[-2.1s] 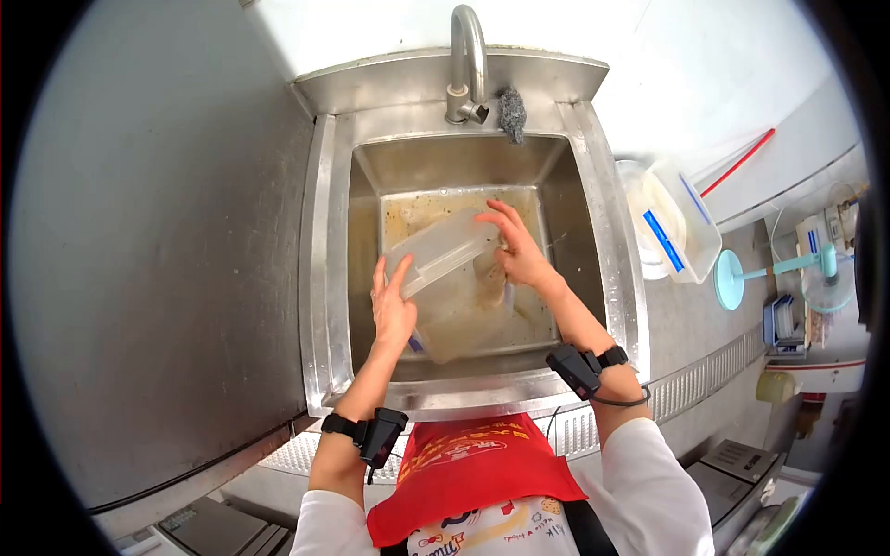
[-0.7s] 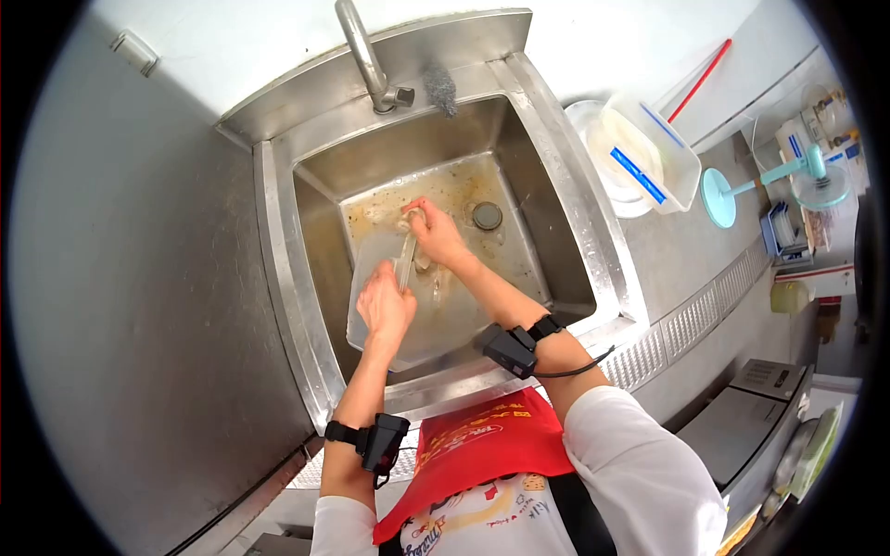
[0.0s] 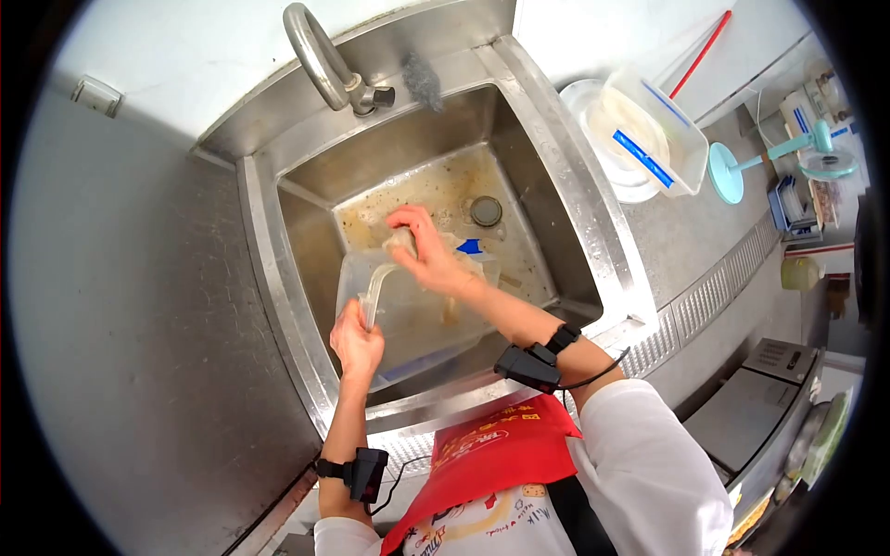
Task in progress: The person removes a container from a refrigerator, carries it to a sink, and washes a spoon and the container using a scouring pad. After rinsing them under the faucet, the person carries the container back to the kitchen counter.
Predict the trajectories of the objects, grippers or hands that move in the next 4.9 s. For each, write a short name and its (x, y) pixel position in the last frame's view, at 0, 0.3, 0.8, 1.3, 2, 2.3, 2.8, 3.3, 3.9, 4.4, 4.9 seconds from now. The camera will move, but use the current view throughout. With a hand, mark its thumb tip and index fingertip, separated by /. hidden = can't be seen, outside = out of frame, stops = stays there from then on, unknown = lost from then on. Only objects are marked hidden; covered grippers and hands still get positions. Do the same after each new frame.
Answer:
clear plastic container with blue clips: (414, 309) (413, 312) (393, 287) (367, 323) (369, 294) (400, 274) (346, 318) (345, 305) stops
beige dishcloth: (403, 243) (443, 254) (512, 246) (382, 300) (439, 279) (405, 283) (487, 256) (530, 281) stops
left hand: (370, 325)/(361, 322) (370, 331)/(361, 330) (376, 326)/(376, 322) (328, 361)/(315, 346) (357, 311)/(348, 305) (402, 301)/(383, 284) (343, 348)/(328, 337) (342, 337)/(328, 330) stops
right hand: (400, 238)/(394, 224) (434, 248)/(433, 240) (501, 220)/(501, 216) (380, 326)/(359, 294) (435, 303)/(433, 282) (416, 302)/(402, 283) (491, 278)/(491, 269) (459, 277)/(449, 265) (448, 269)/(441, 262) (444, 260)/(438, 258) (449, 261)/(444, 260)

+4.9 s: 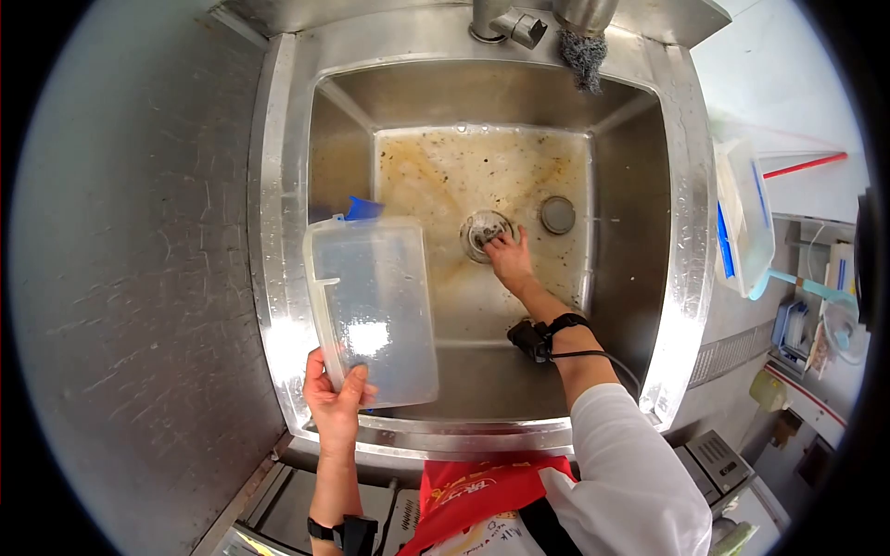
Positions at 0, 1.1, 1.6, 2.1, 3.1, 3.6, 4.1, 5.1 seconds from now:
clear plastic container with blue clips: (373, 310) (371, 306) (371, 306) (371, 305) (371, 306) (374, 306) (372, 300) (401, 274)
metal faucet handle: (526, 29) (526, 29) (526, 29) (526, 29) (526, 29) (526, 29) (526, 29) (550, 37)
left hand: (364, 367)/(344, 352) (363, 361)/(341, 343) (363, 360)/(341, 341) (362, 362)/(340, 340) (363, 359)/(342, 340) (364, 358)/(342, 340) (360, 352)/(340, 332) (388, 333)/(375, 319)
right hand: (496, 256)/(490, 251) (492, 255)/(487, 250) (493, 252)/(491, 250) (494, 255)/(493, 250) (493, 256)/(493, 250) (495, 255)/(496, 251) (501, 257)/(498, 256) (539, 27)/(533, 20)

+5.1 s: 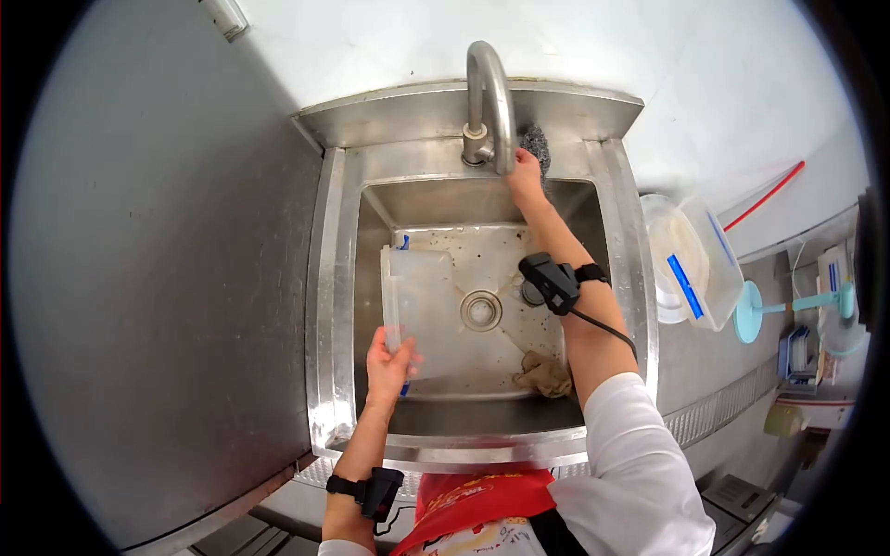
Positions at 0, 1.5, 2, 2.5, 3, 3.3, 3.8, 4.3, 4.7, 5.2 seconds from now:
clear plastic container with blue clips: (420, 314) (456, 293) stops
left hand: (413, 339)/(405, 332) (454, 221)/(470, 220) (519, 193)/(508, 193) (514, 226)/(514, 205) (490, 185)/(480, 169) (479, 308)/(466, 264) (400, 394)/(393, 374) (391, 415)/(384, 397) (385, 423)/(381, 407) (366, 437)/(363, 421)
right hand: (502, 155)/(499, 150) (483, 203)/(469, 201) (522, 195)/(497, 188) (505, 187)/(494, 198) (482, 201)/(468, 208) (492, 191)/(476, 190) (524, 292)/(528, 285) (453, 341)/(448, 339) (405, 356)/(410, 339) (404, 336)/(411, 325)

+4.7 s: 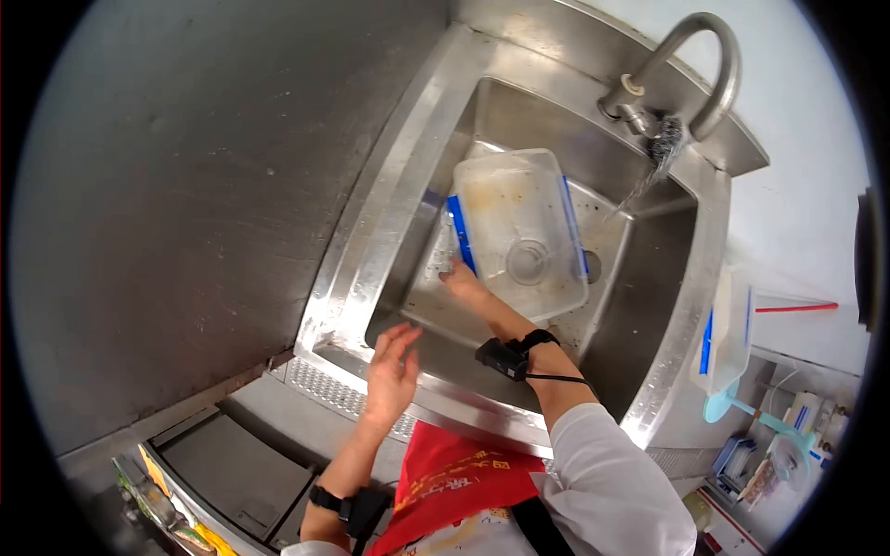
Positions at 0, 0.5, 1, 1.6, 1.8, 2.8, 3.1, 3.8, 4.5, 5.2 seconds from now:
steel wool scouring pad: (666, 142) (666, 142) (666, 142) (666, 142) (666, 142) (666, 142) (666, 142) (666, 142) (666, 142) (652, 216)
metal spoon: (448, 247) (447, 236) (491, 242) (626, 248) (621, 231) (627, 232) (646, 236) (582, 186) (618, 208) (570, 236)
left hand: (414, 353)/(417, 332) (382, 362)/(386, 342) (481, 319)/(489, 296) (619, 196)/(608, 188) (611, 186)/(613, 192) (609, 182)/(609, 189) (645, 184)/(645, 185) (580, 166)/(571, 151) (597, 234)/(593, 233) (564, 270)/(558, 268)
right hand: (438, 276)/(448, 260) (440, 253)/(452, 244) (500, 270)/(490, 270) (640, 285)/(630, 287) (628, 262)/(613, 270) (648, 309)/(655, 281) (651, 286)/(642, 281) (602, 212)/(604, 225) (673, 182)/(681, 172) (660, 225)/(672, 204)

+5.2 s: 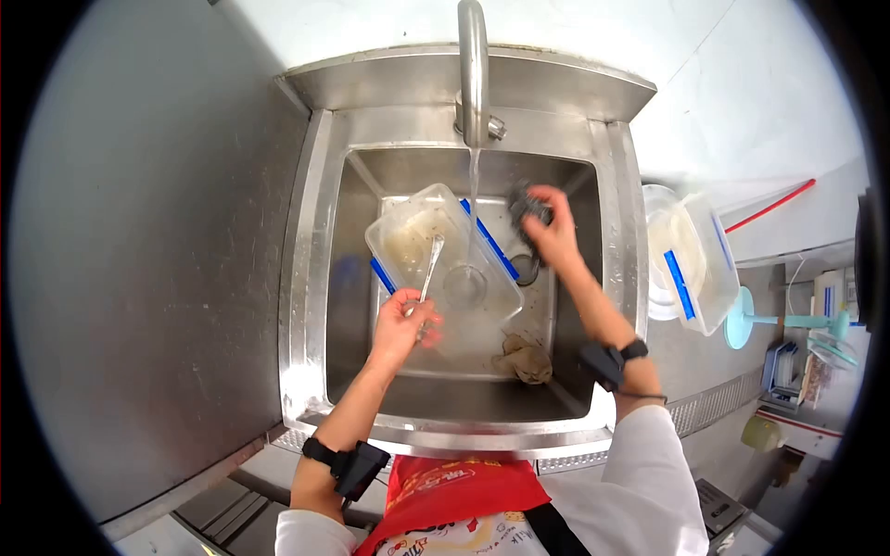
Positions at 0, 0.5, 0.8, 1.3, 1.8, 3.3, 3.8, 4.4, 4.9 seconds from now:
steel wool scouring pad: (528, 211) (448, 299) (458, 273) (455, 269) (435, 296) (418, 299) (427, 300) (531, 284) (561, 315)
metal spoon: (430, 272) (435, 322) (443, 313) (440, 309) (432, 294) (414, 295) (422, 299) (454, 268) (486, 221)
left hand: (432, 303)/(428, 302) (440, 336)/(439, 338) (435, 338)/(439, 340) (432, 334)/(434, 338) (428, 319)/(429, 321) (412, 326)/(413, 332) (418, 332)/(420, 336) (447, 279)/(458, 278) (486, 201)/(494, 204)
right hand: (528, 220)/(534, 195) (455, 321)/(453, 307) (454, 301)/(456, 283) (458, 288)/(458, 271) (447, 314)/(441, 290) (439, 313)/(425, 296) (442, 322)/(431, 308) (534, 275)/(536, 255) (566, 307)/(570, 285)

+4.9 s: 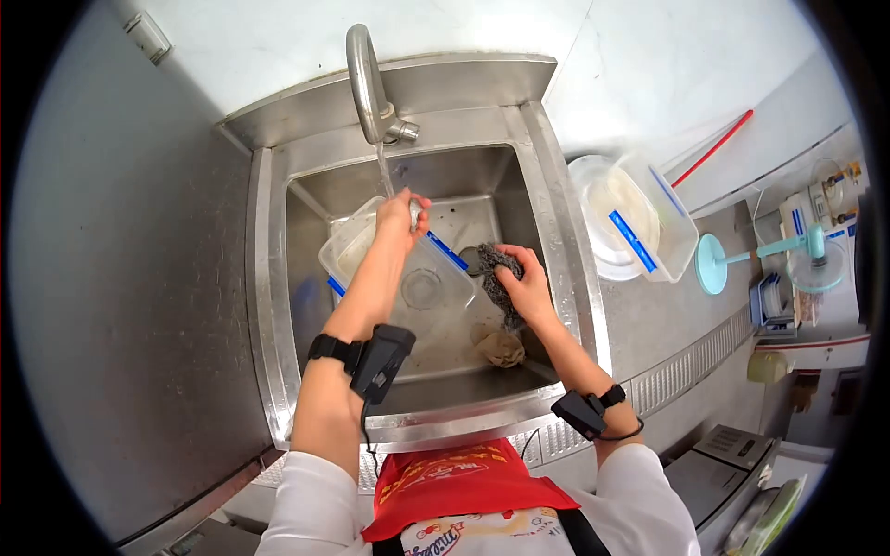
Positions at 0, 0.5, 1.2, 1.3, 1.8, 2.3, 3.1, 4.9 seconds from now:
steel wool scouring pad: (501, 281) (416, 257) (460, 277) (460, 277) (480, 135) (448, 122) (448, 122) hidden
metal spoon: (413, 211) (401, 281) (355, 288) (348, 288) (335, 294) (339, 244) (372, 214) (289, 535)
left hand: (409, 194)/(417, 195) (397, 294)/(400, 308) (340, 328)/(348, 344) (331, 332)/(340, 346) (341, 356)/(348, 347) (367, 280)/(364, 276) (373, 255)/(374, 248) outside
right hand: (501, 270)/(501, 249) (427, 277)/(414, 259) (459, 268)/(454, 250) (457, 269)/(454, 250) (492, 135)/(506, 130) (404, 207)/(400, 209) (427, 272)/(420, 261) (278, 530)/(276, 523)

